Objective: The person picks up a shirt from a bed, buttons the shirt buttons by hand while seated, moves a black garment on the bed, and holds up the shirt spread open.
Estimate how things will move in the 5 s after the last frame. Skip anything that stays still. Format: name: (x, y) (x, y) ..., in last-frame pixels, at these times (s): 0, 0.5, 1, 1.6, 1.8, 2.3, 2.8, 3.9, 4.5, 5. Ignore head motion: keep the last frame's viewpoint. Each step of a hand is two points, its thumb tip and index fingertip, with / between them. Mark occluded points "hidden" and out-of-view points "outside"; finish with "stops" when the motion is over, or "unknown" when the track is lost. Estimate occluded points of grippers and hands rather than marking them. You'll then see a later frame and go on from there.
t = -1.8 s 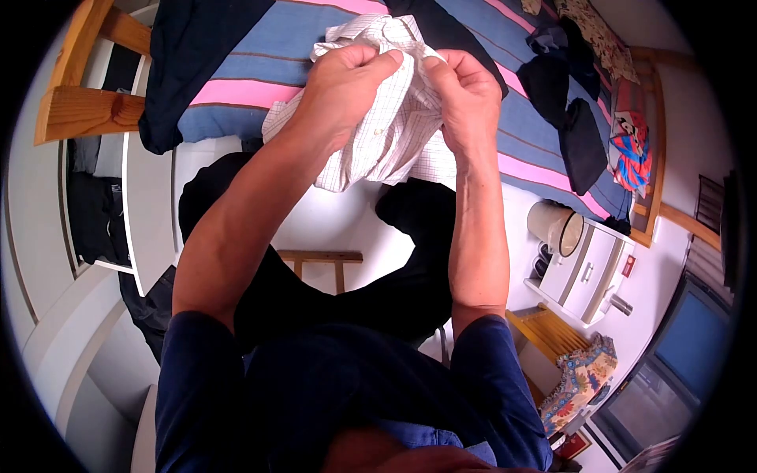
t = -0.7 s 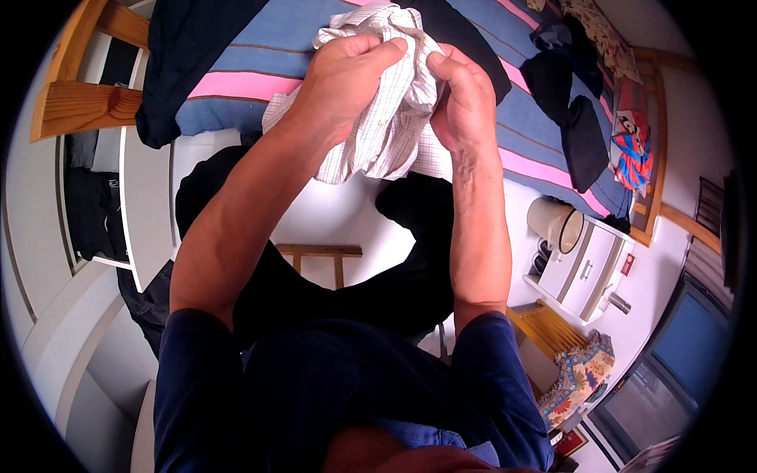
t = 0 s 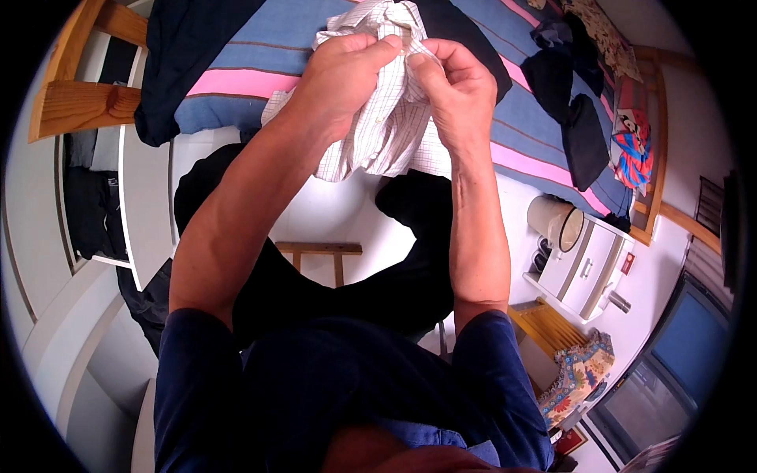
left hand: (401, 37)/(409, 50) (387, 36)/(398, 46) (397, 45)/(409, 56) (398, 47)/(403, 56) (397, 51)/(401, 62) (405, 57)/(404, 71) (399, 76)/(394, 85) (401, 67)/(396, 69) (402, 57)/(393, 59) (402, 62)/(392, 59)
right hand: (412, 59)/(414, 52) (414, 61)/(413, 48) (411, 65)/(410, 54) (407, 71)/(411, 64) (406, 74)/(413, 70) (411, 78)/(423, 72) (406, 86)/(421, 79) (416, 75)/(418, 82) (420, 65)/(418, 74) (415, 69)/(424, 75)

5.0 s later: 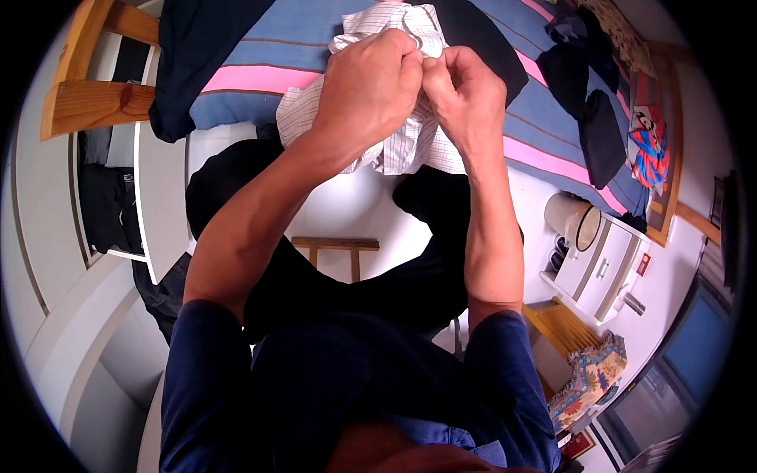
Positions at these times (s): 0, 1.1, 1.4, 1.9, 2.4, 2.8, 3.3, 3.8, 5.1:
white checked shirt: (396, 101) (403, 99) (408, 95) (399, 95) (415, 95) (412, 95) (399, 83) (403, 83) (395, 95)
left hand: (415, 55)/(405, 53) (417, 58)/(420, 69) (430, 56)/(436, 66) (411, 40)/(408, 38) (427, 62)/(414, 51) (436, 78)/(433, 71) (416, 39)/(415, 40) (416, 39)/(420, 45) (423, 56)/(419, 53)
right hand: (428, 62)/(438, 68) (434, 71)/(441, 59) (447, 63)/(447, 53) (421, 75)/(421, 71) (470, 48)/(459, 45) (464, 42)/(454, 39) (416, 71)/(438, 55) (418, 70)/(438, 54) (440, 65)/(443, 66)

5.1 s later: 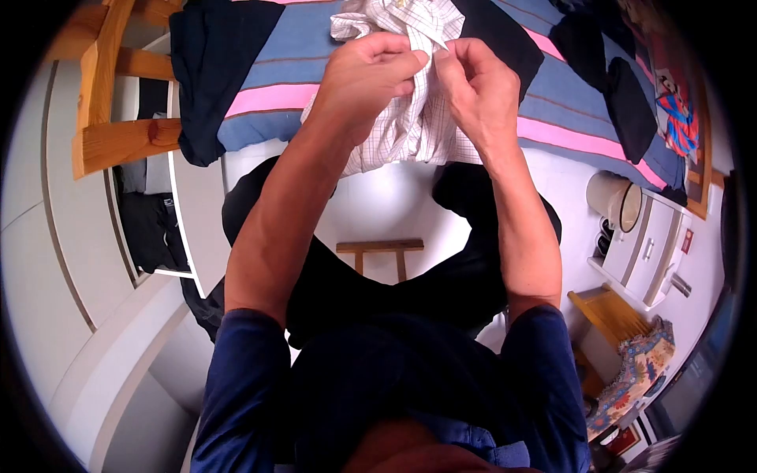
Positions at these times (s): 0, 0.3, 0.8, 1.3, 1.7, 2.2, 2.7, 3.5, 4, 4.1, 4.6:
left hand: (420, 52)/(418, 48) (425, 60)/(420, 57) (427, 57)/(419, 58) (423, 58)/(415, 58) (417, 59)/(411, 60) (415, 68)/(418, 72) (415, 66)/(418, 67) (426, 65)/(427, 76) (414, 60)/(411, 75) (414, 56)/(413, 73) (420, 58)/(419, 74)
right hand: (440, 58)/(445, 57) (448, 56)/(447, 57) (437, 64)/(444, 63) (436, 66)/(438, 60) (439, 65)/(430, 64) (429, 76)/(436, 68) (429, 74)/(439, 66) (434, 77)/(446, 76) (427, 77)/(439, 71) (428, 75)/(437, 68) (438, 61)/(436, 68)

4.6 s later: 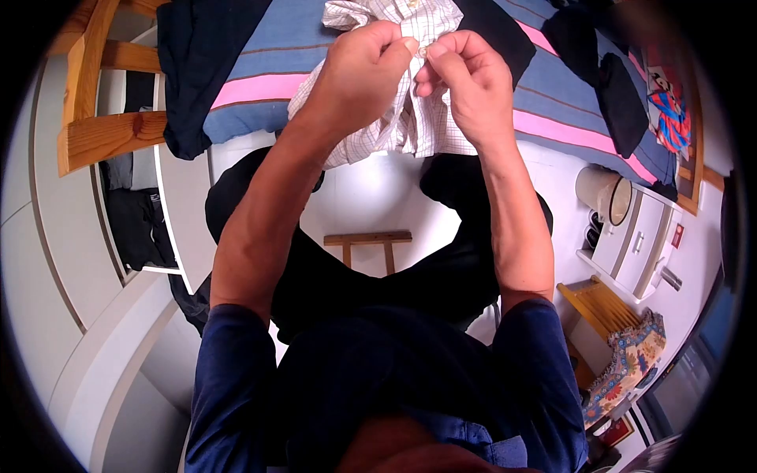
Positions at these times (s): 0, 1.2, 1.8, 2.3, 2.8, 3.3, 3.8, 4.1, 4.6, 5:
white checked shirt: (400, 83) (410, 78) (418, 76) (410, 64) (410, 64) (409, 63) (417, 64) (417, 64) (414, 68) (410, 68)
left hand: (411, 46)/(409, 63) (413, 44)/(399, 49) (433, 59)/(433, 63) (416, 31)/(424, 40) (412, 32)/(418, 45) (415, 34)/(415, 43) (426, 32)/(422, 37) (423, 33)/(422, 39) (423, 36)/(427, 45) (422, 35)/(422, 39)
right hand: (430, 49)/(427, 56) (454, 25)/(444, 29) (451, 16)/(447, 20) (441, 42)/(459, 30) (430, 53)/(442, 39) (458, 41)/(457, 43) (462, 42)/(459, 43) (452, 46)/(460, 46) (448, 45)/(447, 45) (445, 45)/(439, 43)

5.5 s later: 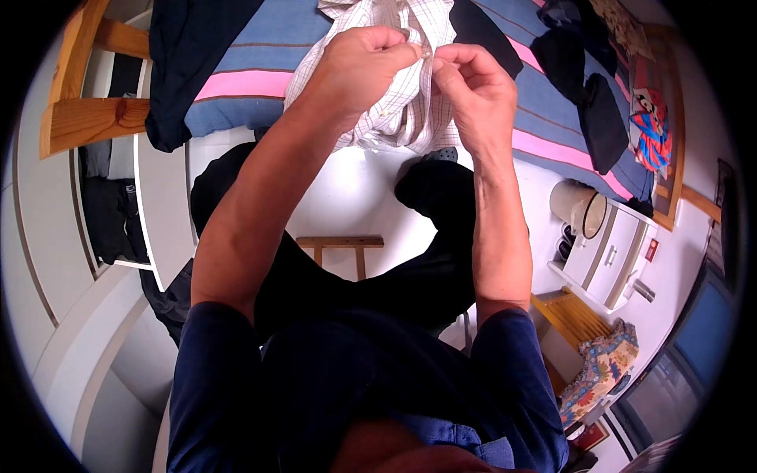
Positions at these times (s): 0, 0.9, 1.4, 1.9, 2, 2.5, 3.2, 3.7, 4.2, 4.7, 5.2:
white checked shirt: (397, 76) (396, 89) (402, 96) (400, 98) (401, 98) (410, 89) (395, 73) (415, 69) (426, 71) (418, 65) (411, 64)
left hand: (417, 51)/(416, 53) (408, 70)/(405, 74) (410, 68)/(405, 72) (414, 69)/(400, 72) (414, 66)/(399, 72) (422, 57)/(406, 68) (399, 21)/(407, 18) (411, 64)/(398, 39) (434, 55)/(433, 54) (421, 30)/(430, 25) (418, 30)/(424, 25)
right hand: (432, 62)/(433, 56) (426, 80)/(433, 68) (429, 80)/(440, 70) (425, 78)/(436, 70) (425, 76)/(435, 68) (441, 63)/(441, 60) (424, 63)/(419, 58) (473, 32)/(460, 27) (462, 21)/(455, 15) (446, 35)/(457, 11) (444, 48)/(447, 41)

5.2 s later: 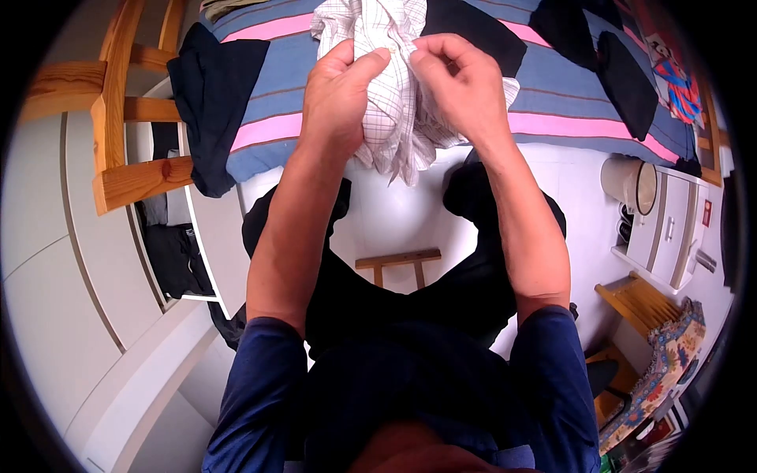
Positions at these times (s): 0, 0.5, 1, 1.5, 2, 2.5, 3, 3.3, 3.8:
left hand: (384, 50)/(391, 42) (378, 49)/(390, 45) (383, 53)/(393, 45) (388, 54)/(397, 48) (388, 54)/(396, 46) (384, 53)/(393, 44) (393, 58)/(397, 49) (395, 59)/(398, 54) (394, 60)/(392, 64)
right hand: (413, 58)/(417, 49) (428, 50)/(423, 51) (453, 40)/(462, 37) (429, 54)/(438, 45) (426, 55)/(414, 47) (425, 59)/(417, 47) (414, 62)/(422, 58) (413, 63)/(414, 62) (416, 61)/(409, 56)

